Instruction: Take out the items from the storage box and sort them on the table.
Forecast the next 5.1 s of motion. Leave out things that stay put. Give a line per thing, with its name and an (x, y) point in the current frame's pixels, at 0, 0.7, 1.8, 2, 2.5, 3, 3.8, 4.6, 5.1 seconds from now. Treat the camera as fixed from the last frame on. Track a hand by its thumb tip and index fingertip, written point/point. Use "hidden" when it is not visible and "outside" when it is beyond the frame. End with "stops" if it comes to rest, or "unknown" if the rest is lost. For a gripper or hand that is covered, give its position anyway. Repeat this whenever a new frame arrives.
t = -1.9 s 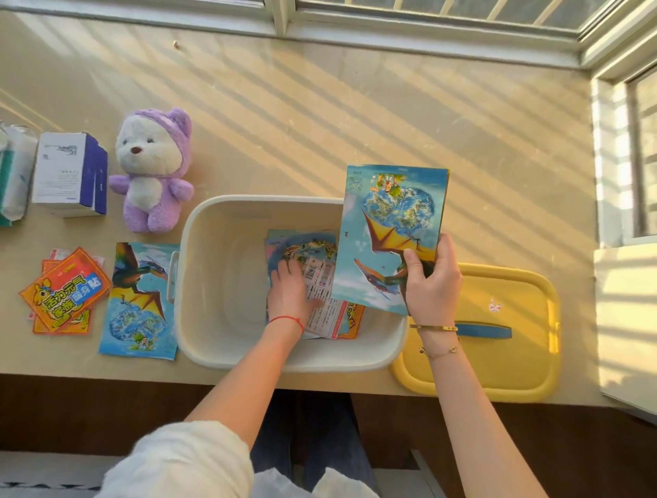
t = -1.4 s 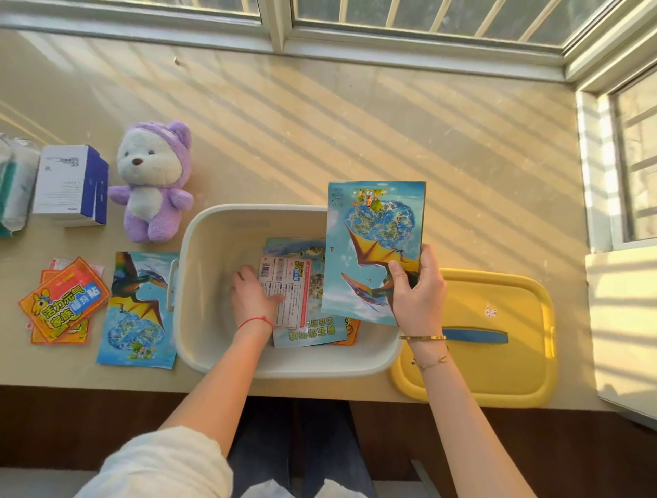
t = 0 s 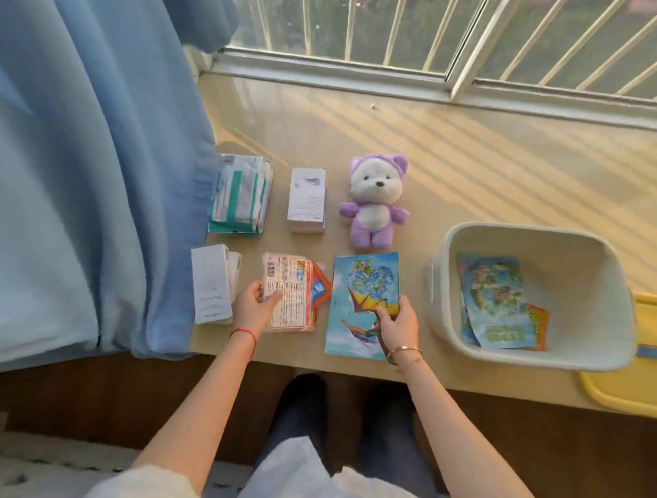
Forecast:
blue island booklet: (498, 303) (498, 303) (498, 303) (498, 303) (497, 300) (479, 285) (377, 302) (353, 310) (349, 309)
orange heat patch packet: (537, 327) (537, 327) (537, 327) (537, 327) (537, 327) (519, 315) (498, 294) (389, 278) (296, 287)
left hand: (280, 292)/(276, 284) (278, 291)/(268, 271) (501, 293)/(473, 278) (497, 299)/(468, 288) (492, 303)/(479, 295) (479, 286)/(474, 285) (369, 318)/(357, 308) (347, 310)/(342, 301) (244, 291)/(240, 278)
right hand: (381, 308)/(386, 300) (386, 315)/(398, 296) (544, 304)/(549, 285) (538, 308)/(533, 292) (535, 319)/(530, 303) (546, 306)/(542, 306) (515, 322)/(523, 294) (399, 303)/(409, 281) (310, 304)/(312, 285)

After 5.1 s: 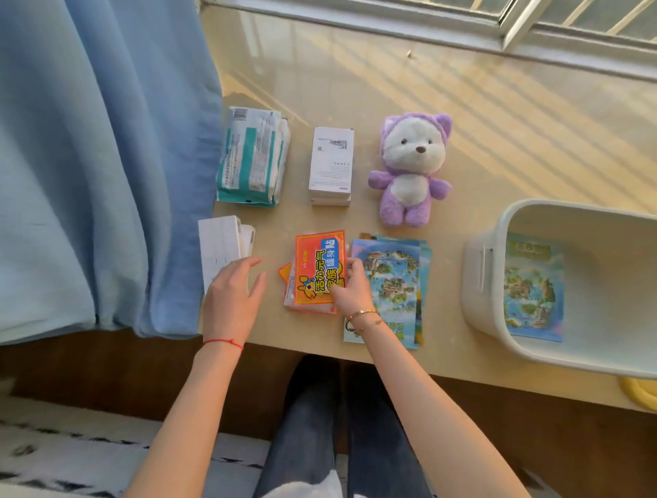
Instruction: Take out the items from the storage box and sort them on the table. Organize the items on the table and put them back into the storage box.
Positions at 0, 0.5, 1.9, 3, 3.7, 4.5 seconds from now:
blue island booklet: (535, 287) (535, 287) (535, 289) (410, 290) (387, 290) (384, 289)
left hand: (263, 274)/(258, 258) (275, 272)/(270, 254) (540, 287)/(539, 272) (310, 296)/(307, 275) (292, 285)/(287, 264) (313, 278)/(285, 259)
right hand: (335, 289)/(337, 266) (390, 290)/(395, 268) (567, 287)/(577, 284) (448, 286)/(450, 279) (408, 297)/(436, 283) (390, 296)/(424, 290)

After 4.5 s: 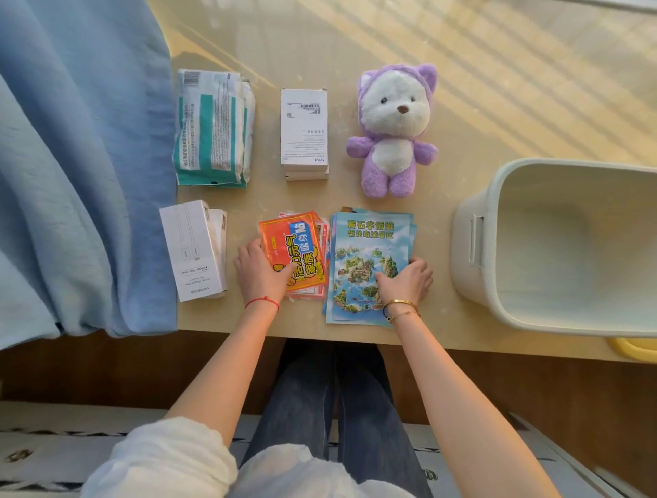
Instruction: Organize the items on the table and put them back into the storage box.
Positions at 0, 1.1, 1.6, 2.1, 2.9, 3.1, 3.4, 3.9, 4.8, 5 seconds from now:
blue island booklet: hidden (346, 279) (532, 258) hidden hidden hidden hidden hidden hidden hidden
blue island booklet: (372, 265) (390, 260) (617, 252) (614, 257) (566, 254) stops
orange heat patch packet: (294, 252) (293, 248) (493, 219) (551, 244) (509, 248) (510, 259) stops
white and blue box: (304, 127) (304, 127) (304, 127) (304, 127) (304, 127) (304, 127) (304, 127) (304, 127) (309, 128) (325, 125)
left hand: (295, 261)/(263, 242) (297, 259)/(276, 230) (508, 245)/(474, 188) (567, 259)/(547, 229) (515, 257)/(498, 227) (555, 249)/(543, 222) (530, 265)/(516, 237) (200, 249)/(188, 223) (272, 148)/(266, 130) (287, 149)/(272, 133)
right hand: (378, 272)/(412, 262) (411, 266)/(423, 243) (647, 266)/outside (644, 258)/(656, 238) (598, 255)/(614, 233) (656, 244)/outside outside (440, 217)/(446, 196) (303, 144)/(327, 140) (320, 142)/(345, 124)

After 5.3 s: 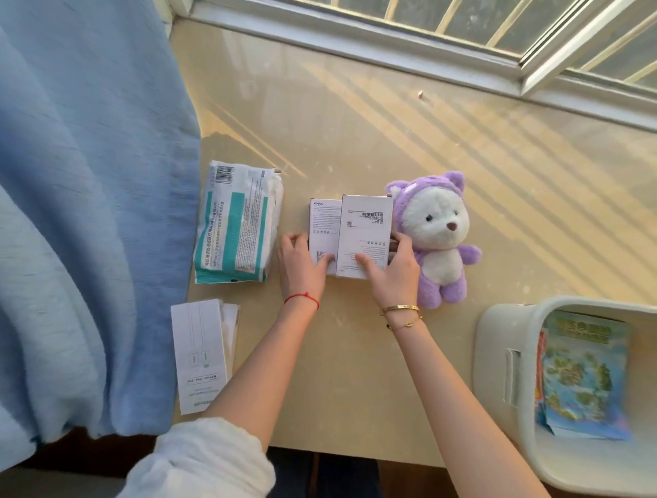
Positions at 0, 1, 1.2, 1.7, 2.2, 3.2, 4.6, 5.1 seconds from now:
white and blue box: (364, 236) outside outside (585, 358) (572, 354) stops
white and blue box: (326, 236) (542, 351) (604, 379) (536, 350) (529, 351) (534, 353) stops
slim white box: (199, 355) (199, 355) (199, 355) (199, 355) (199, 355) (199, 355) (269, 358) (403, 408)
slim white box: (229, 337) (229, 337) (229, 337) (229, 337) (229, 337) (229, 337) (218, 348) (287, 371)
left hand: (331, 253)/(310, 238) (568, 409)/(538, 341) (635, 434)/(611, 375) (550, 376)/(528, 345) (536, 372)/(516, 337) outside (210, 378)/(191, 358) (279, 426)/(252, 369)
right hand: (356, 255)/(386, 235) outside outside (584, 371)/(600, 354) (576, 367)/(590, 350) (474, 434)/(480, 391) (263, 375)/(291, 344) (395, 431)/(432, 392)

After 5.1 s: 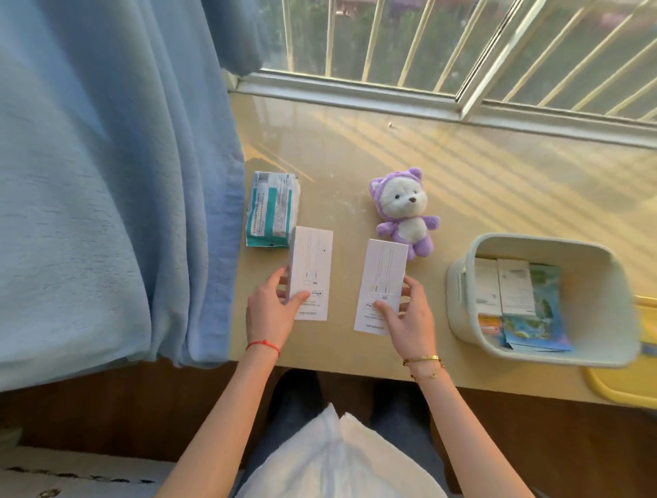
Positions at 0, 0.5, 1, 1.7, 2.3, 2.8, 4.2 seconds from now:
slim white box: (381, 286) (553, 290) (529, 289) (522, 287) stops
slim white box: (310, 273) (504, 275) (503, 289) (490, 288) (490, 288) (490, 288) hidden
teal and white wet wipes pack: (271, 209) (271, 209) (271, 209) (271, 209) (271, 209) (271, 209) (311, 210)
teal and white wet wipes pack: (297, 213) (297, 213) (297, 213) (297, 213) (297, 213) hidden (277, 213)
left hand: (308, 294)/(291, 265) (507, 297)/(488, 269) (507, 302)/(487, 285) (516, 279)/(506, 262) (400, 288)/(393, 263) (217, 238)/(215, 216) (276, 220)/(261, 209)
right hand: (377, 301)/(399, 278) (551, 303)/(570, 284) (529, 296)/(542, 281) (566, 287)/(571, 268) (541, 276)/(545, 249) (365, 251)/(375, 229) (309, 220)/(328, 206)

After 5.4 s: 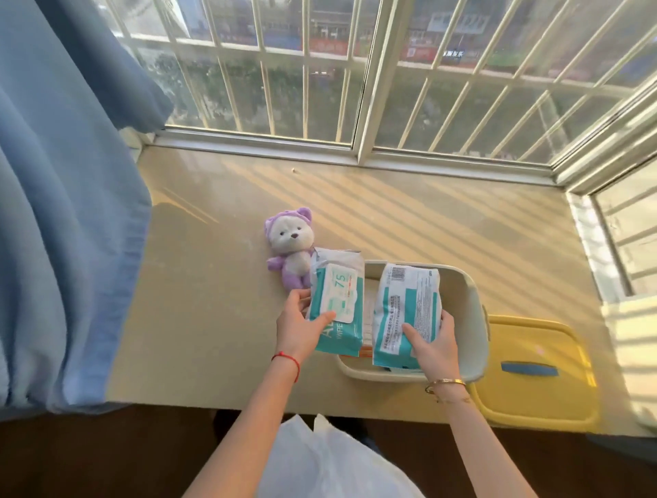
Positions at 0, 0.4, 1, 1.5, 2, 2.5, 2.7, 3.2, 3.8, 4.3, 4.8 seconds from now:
teal and white wet wipes pack: (337, 301) (366, 309) stops
purple and white plush bear: (292, 247) (292, 247) (292, 247) (292, 247) (292, 247) (292, 244) (287, 251) (278, 254) (412, 318) (450, 319) (432, 319)
left hand: (334, 312)/(317, 295) (368, 320)/(354, 304) (360, 324)/(344, 296) (290, 302)/(287, 286) (193, 265)/(192, 255) (200, 267)/(203, 259) (206, 268)/(211, 261) (201, 275)/(203, 261) (289, 303)/(293, 287) (388, 313)/(385, 299) (376, 320)/(372, 305)
right hand: (405, 326)/(427, 308) (409, 320)/(427, 302) (401, 326)/(422, 305) (374, 301)/(381, 283) (283, 260)/(305, 250) (275, 249)/(314, 227) (280, 251)/(308, 240) (269, 249)/(297, 235) (408, 319)/(443, 292) (448, 320)/(473, 293) (437, 323)/(453, 313)

